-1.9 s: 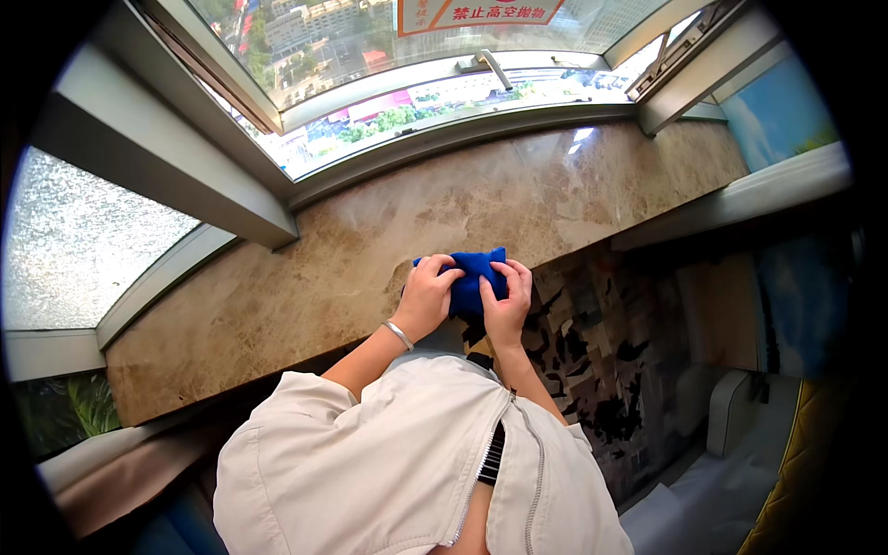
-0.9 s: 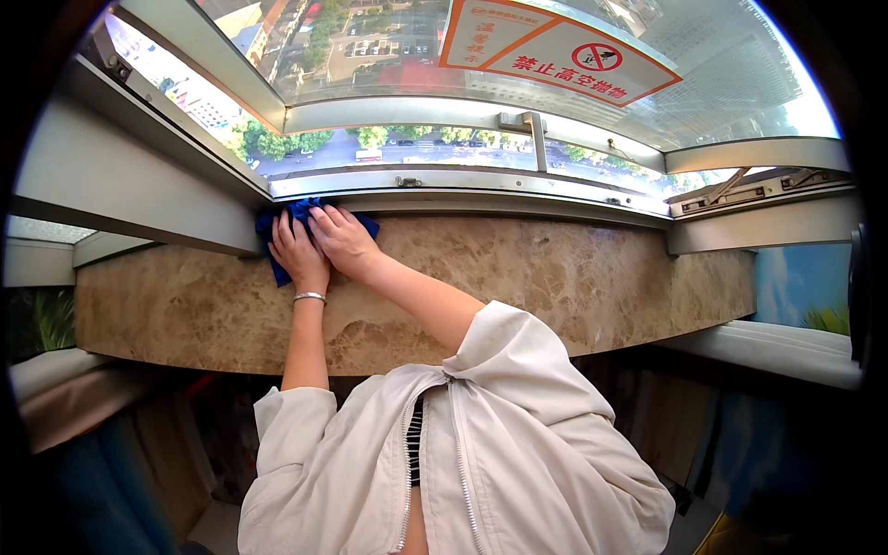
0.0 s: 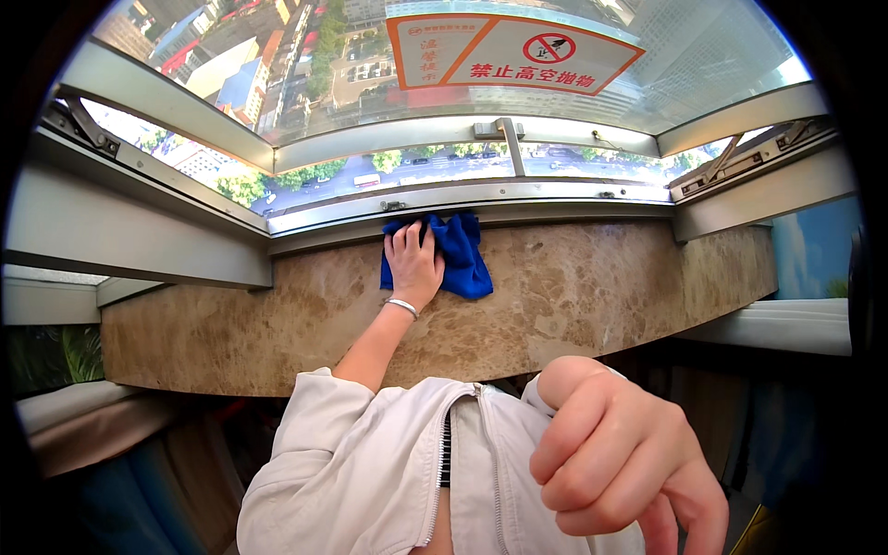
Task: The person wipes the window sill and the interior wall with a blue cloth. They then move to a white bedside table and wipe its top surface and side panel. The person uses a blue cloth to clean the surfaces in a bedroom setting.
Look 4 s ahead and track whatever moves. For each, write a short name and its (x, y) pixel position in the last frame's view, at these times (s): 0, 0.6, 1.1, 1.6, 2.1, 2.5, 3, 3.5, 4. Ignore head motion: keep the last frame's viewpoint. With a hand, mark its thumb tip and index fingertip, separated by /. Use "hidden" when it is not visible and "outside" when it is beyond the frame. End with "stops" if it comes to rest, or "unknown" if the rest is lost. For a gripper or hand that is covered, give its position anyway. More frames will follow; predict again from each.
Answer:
blue cloth: (438, 255) (436, 255) (441, 254) (431, 252) (438, 250) (471, 245) (480, 254) (487, 248) (494, 245)
left hand: (438, 253)/(431, 228) (432, 255)/(428, 230) (438, 256)/(434, 228) (432, 248)/(428, 225) (441, 249)/(438, 229) (473, 246)/(475, 226) (478, 250)/(477, 222) (484, 250)/(484, 223) (490, 251)/(484, 222)

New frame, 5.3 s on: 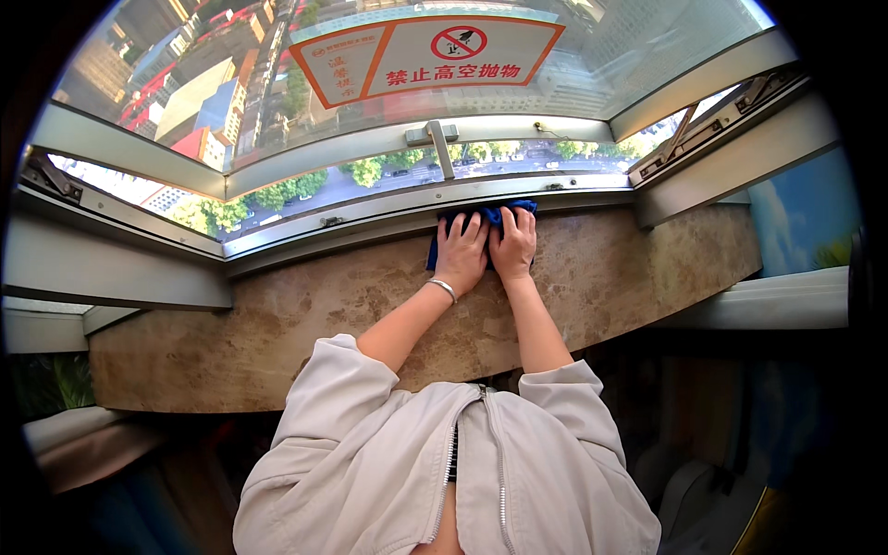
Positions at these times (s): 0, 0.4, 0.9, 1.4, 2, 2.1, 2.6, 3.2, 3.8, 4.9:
blue cloth: (484, 234) (539, 226) (593, 215) (568, 215) (442, 236) (407, 246) (293, 269) (272, 272) (378, 254) (455, 238)
left hand: (485, 249)/(487, 224) (537, 238)/(541, 215) (589, 228)/(592, 209) (561, 230)/(562, 208) (441, 254)/(433, 224) (405, 264)/(395, 234) (298, 282)/(278, 256) (278, 282)/(255, 264) (380, 260)/(365, 235) (453, 246)/(450, 223)
right hand: (497, 226)/(503, 208) (546, 218)/(555, 201) (598, 205)/(611, 196) (566, 211)/(575, 198) (448, 233)/(450, 212) (412, 244)/(410, 221) (300, 270)/(294, 254) (275, 276)/(267, 261) (389, 254)/(378, 229) (462, 237)/(465, 213)

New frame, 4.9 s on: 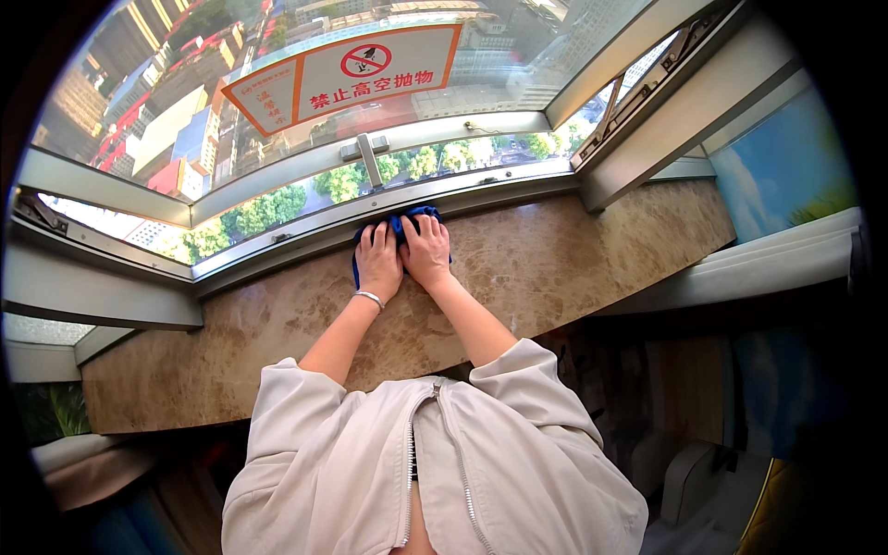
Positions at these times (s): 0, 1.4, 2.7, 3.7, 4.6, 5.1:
blue cloth: (398, 243) (471, 216) (529, 212) (348, 248) (361, 259) (362, 252)
left hand: (397, 250)/(392, 229) (467, 230)/(467, 217) (527, 215)/(527, 204) (319, 363)/(359, 392) (342, 518)/outside (366, 263)/(359, 241)
right hand: (405, 241)/(404, 217) (475, 218)/(479, 200) (532, 198)/(540, 188) (370, 246)/(365, 228) (373, 249)/(366, 227) (365, 246)/(364, 227)

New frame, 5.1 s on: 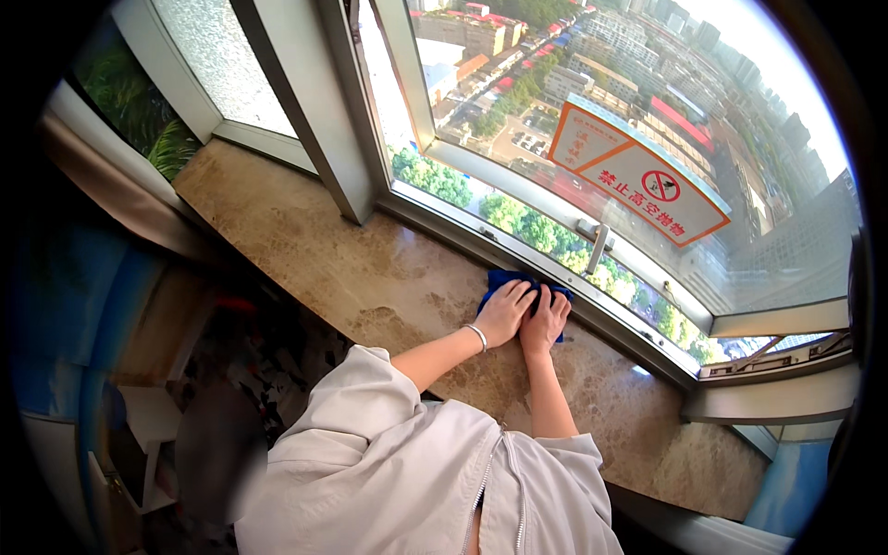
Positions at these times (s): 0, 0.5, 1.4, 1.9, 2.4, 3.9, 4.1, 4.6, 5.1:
blue cloth: (527, 301) (523, 301) (425, 244) (410, 229) (479, 272) (655, 382) (652, 383) (628, 398) (586, 433)
left hand: (523, 310)/(534, 292) (515, 309)/(523, 276) (427, 248)/(411, 214) (408, 233)/(396, 205) (473, 275)/(478, 251) (643, 381)/(660, 374) (637, 384)/(655, 375) (613, 401)/(631, 387) (566, 437)/(586, 425)
right hand: (533, 299)/(545, 286) (528, 305)/(537, 284) (434, 251)/(435, 230) (418, 243)/(418, 220) (482, 276)/(490, 259) (656, 384)/(669, 378) (649, 385)/(663, 380) (623, 399)/(641, 395) (577, 436)/(598, 432)

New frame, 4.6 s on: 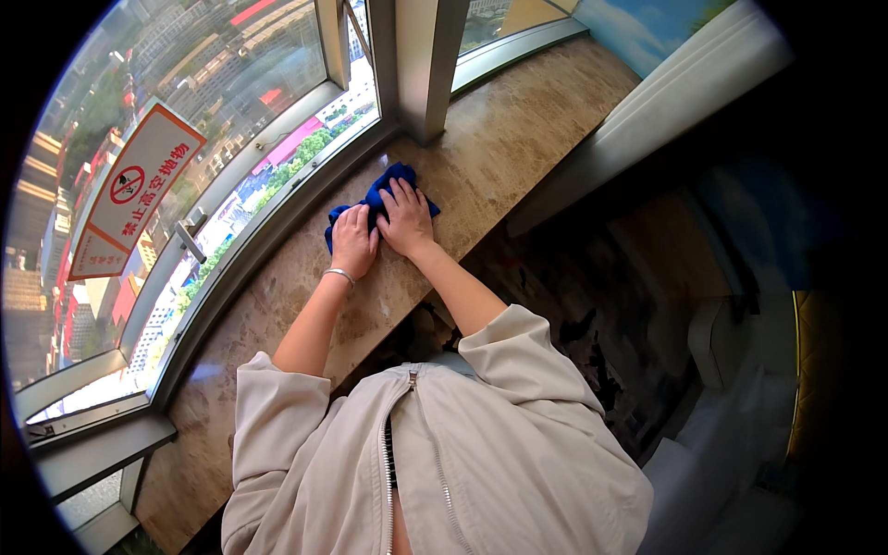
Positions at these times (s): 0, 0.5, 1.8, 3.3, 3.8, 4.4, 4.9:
blue cloth: (380, 208) (392, 277) (476, 182) (442, 95) (512, 54) (433, 97) (457, 80)
left hand: (376, 229)/(367, 204) (388, 301)/(379, 277) (471, 180)/(468, 161) (445, 106)/(423, 97) (520, 66)/(506, 50) (440, 113)/(416, 97) (458, 102)/(440, 82)
right hand: (380, 214)/(383, 190) (393, 287)/(396, 262) (483, 175)/(480, 164) (448, 97)/(438, 83) (517, 56)/(510, 45) (442, 105)/(429, 90) (465, 88)/(456, 74)

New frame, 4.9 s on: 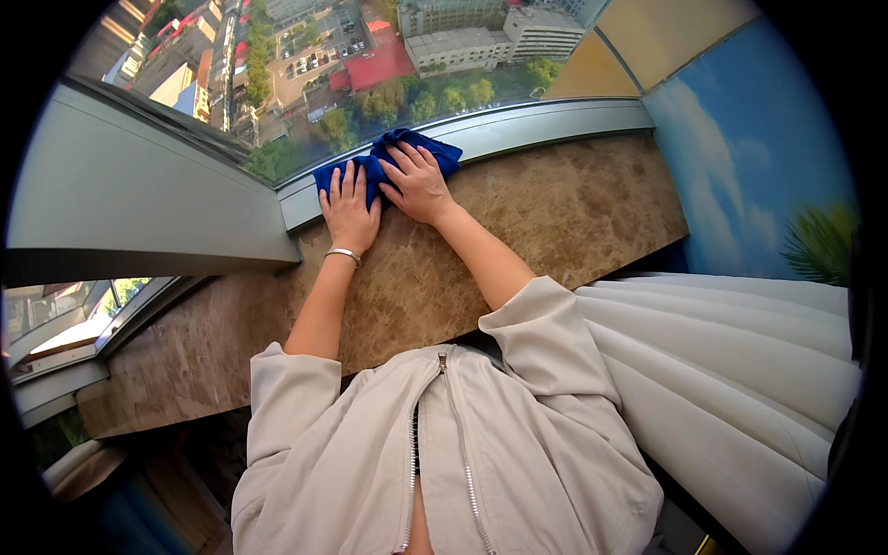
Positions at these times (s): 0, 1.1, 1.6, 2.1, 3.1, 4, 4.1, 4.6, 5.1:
blue cloth: (383, 168) (603, 125) (620, 130) (618, 162) (633, 169) (499, 216) (470, 230) (404, 296) (349, 277)
left hand: (377, 198)/(362, 166) (599, 143)/(600, 118) (616, 140)/(621, 119) (614, 170)/(618, 152) (634, 179)/(633, 157) (499, 242)/(489, 209) (470, 254)/(457, 223) (413, 323)/(393, 297) (375, 303)/(344, 286)
right hand: (383, 187)/(381, 161) (606, 131)/(609, 111) (622, 134)/(633, 120) (617, 166)/(632, 151) (635, 165)/(647, 159) (492, 210)/(514, 184) (460, 224)/(481, 193) (398, 299)/(402, 264) (348, 287)/(334, 257)

